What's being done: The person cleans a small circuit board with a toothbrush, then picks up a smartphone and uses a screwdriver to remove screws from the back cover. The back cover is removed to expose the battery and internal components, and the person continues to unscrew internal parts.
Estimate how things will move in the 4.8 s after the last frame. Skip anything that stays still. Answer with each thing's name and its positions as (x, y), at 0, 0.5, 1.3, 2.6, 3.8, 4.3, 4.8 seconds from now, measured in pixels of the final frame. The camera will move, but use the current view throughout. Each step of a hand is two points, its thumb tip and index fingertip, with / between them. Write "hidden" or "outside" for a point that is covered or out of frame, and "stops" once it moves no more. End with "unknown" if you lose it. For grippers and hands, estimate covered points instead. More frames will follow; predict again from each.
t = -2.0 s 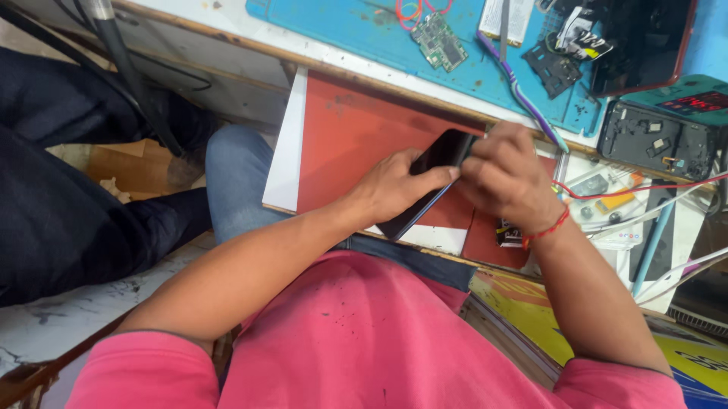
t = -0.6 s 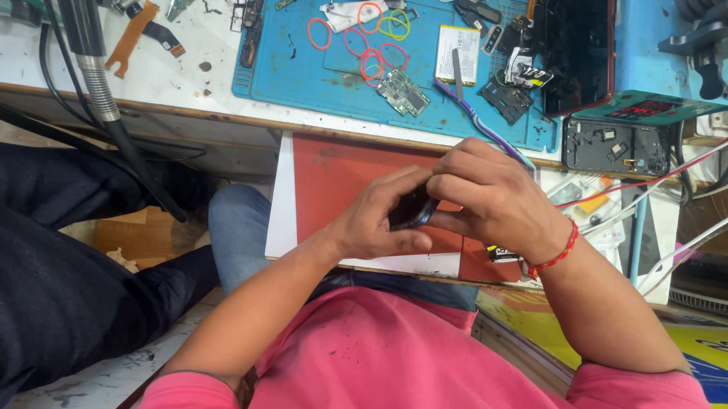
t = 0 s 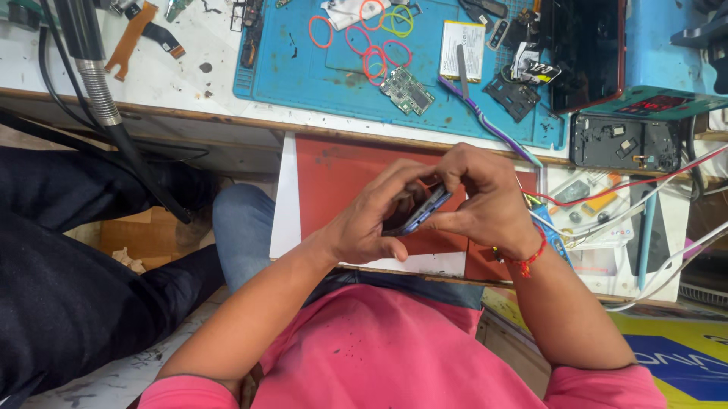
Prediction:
black smartphone: (414, 208) (394, 188) (401, 188) (413, 204) stops
blue phone back cover: (427, 210) (398, 190) (414, 190) (417, 204) hidden hidden (425, 222)
left hand: (402, 264)/(432, 169) (394, 225)/(404, 147) (412, 232)/(408, 151) (427, 246)/(392, 188) (412, 257)/(417, 192) (410, 252)/(414, 193) (405, 248)/(409, 187)
right hand: (416, 221)/(454, 189) (386, 233)/(397, 165) (405, 237)/(413, 160) (417, 275)/(421, 210) (462, 191)/(445, 172) (460, 190)/(446, 172) (460, 185)/(445, 167)

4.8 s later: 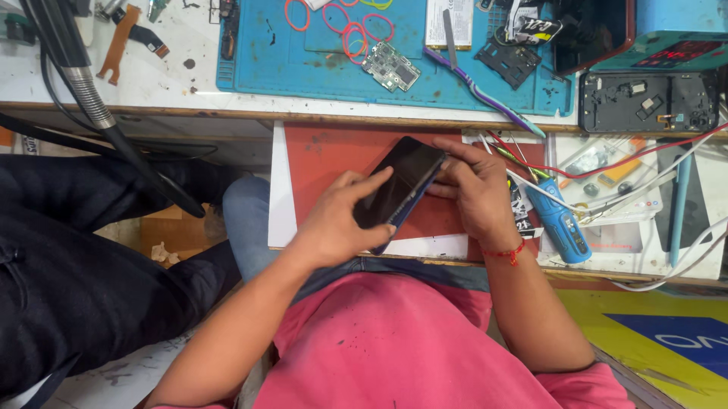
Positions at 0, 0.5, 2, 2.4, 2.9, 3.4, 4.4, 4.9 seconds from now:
black smartphone: (398, 191) (395, 191) (346, 179) (325, 181) (324, 200) (360, 200) (391, 164) (503, 167)
blue phone back cover: (412, 204) (405, 196) (396, 204) (405, 194) (341, 62) (326, 50) (322, 29) (322, 29)
left hand: (389, 233)/(390, 168) (376, 217)/(389, 178) (317, 190)/(355, 187) (294, 193)/(336, 185) (293, 205)/(336, 198) (340, 200)/(362, 208) (393, 249)/(405, 230) (312, 269)/(303, 249)
right hand: (449, 162)/(435, 144) (415, 186)/(438, 137) (450, 189)/(455, 183) (462, 183)/(472, 179) (409, 66)/(420, 51) (391, 54)/(393, 33) (407, 162)/(395, 137) (496, 162)/(494, 142)

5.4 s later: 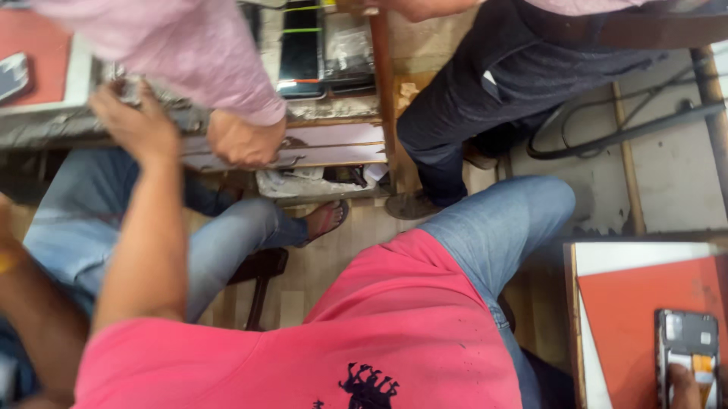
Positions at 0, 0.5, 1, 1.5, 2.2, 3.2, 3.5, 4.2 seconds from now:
black smartphone: (639, 253) (648, 190) (564, 193) stops
yellow and black screwdriver: hidden hidden hidden hidden (621, 267) (594, 210) (578, 209) (573, 181)
left hand: (152, 82)/(151, 99) (265, 154)/(261, 160) (311, 235)/(308, 234) (285, 245)/(288, 233) (507, 193)/(511, 156) (510, 187)/(525, 156) (509, 186)/(525, 156) (513, 184)/(530, 151)

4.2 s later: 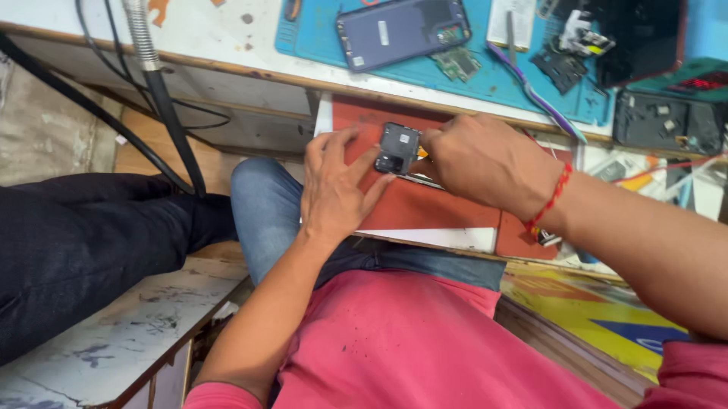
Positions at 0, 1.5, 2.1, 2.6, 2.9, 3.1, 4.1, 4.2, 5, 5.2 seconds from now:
yellow and black screwdriver: (423, 153) (421, 158) (419, 170) (416, 173) (415, 175) (425, 165) (440, 166) (432, 164) (385, 166) (371, 167)
left hand: (387, 183)/(377, 152) (388, 186)/(377, 156) (388, 186)/(374, 156) (388, 187)/(375, 158) (387, 187)/(375, 159) (388, 187)/(376, 160) (387, 194)/(373, 173) (385, 198)/(374, 180) (385, 204)/(386, 177) (383, 205)/(384, 180)
right hand: (435, 165)/(438, 158) (435, 169)/(422, 151) (422, 172)/(413, 158) (424, 172)/(412, 157) (427, 170)/(420, 158) (425, 173)/(420, 158) (433, 172)/(441, 157) (424, 171)/(431, 157) (398, 176)/(395, 169) (394, 175)/(392, 169)

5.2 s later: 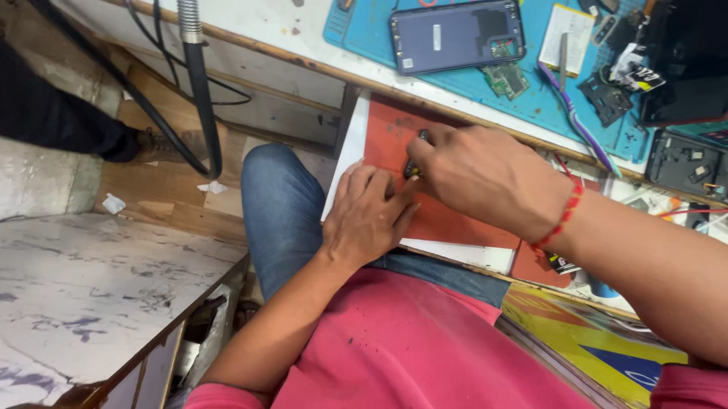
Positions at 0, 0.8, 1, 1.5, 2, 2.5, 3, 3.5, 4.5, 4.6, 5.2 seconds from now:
yellow and black screwdriver: (413, 167) (419, 170) (421, 177) (418, 177) (416, 177) (460, 165) (463, 175) (485, 159) (504, 170) (483, 155) (470, 146)
left hand: (414, 206)/(420, 181) (419, 211)/(427, 181) (425, 218)/(429, 189) (429, 226)/(415, 193) (404, 196)/(397, 171) (406, 197)/(400, 172) (407, 197)/(401, 172) (409, 198)/(403, 176) (413, 206)/(414, 169) stops
right hand: (436, 179)/(433, 172) (425, 169)/(429, 145) (424, 173)/(423, 152) (424, 159)/(423, 140) (422, 170)/(420, 146) (456, 174)/(461, 151) (464, 178)/(466, 167) (482, 165)/(490, 154) (498, 174)/(512, 165) (485, 163)/(498, 152) (469, 149)/(479, 141)

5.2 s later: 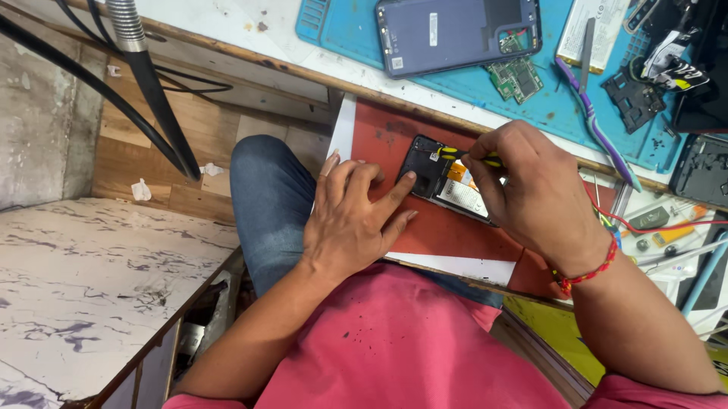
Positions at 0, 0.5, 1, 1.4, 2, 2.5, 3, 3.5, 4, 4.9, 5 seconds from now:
yellow and black screwdriver: (469, 158) hidden hidden hidden (433, 134) (428, 138) (442, 132) (479, 151) (469, 226) (479, 230) (479, 230)
left hand: (411, 216)/(413, 175) (409, 214)/(402, 187) (405, 208)/(390, 188) (403, 206)/(387, 188) (403, 208)/(387, 190) (402, 207)/(387, 190) (402, 208)/(386, 191) (400, 209)/(387, 192) (383, 209)/(391, 188) (452, 274)/(461, 231) (452, 274)/(460, 230)
right hand: (467, 161)/(478, 153) (468, 158)/(455, 143) (435, 136)/(453, 128) (426, 140)/(431, 123) (433, 128)/(450, 105) (431, 139)/(439, 115) (432, 140)/(439, 115) (477, 170)/(483, 154) (478, 238)/(487, 226) (472, 195)/(472, 167) (479, 185)/(473, 165)

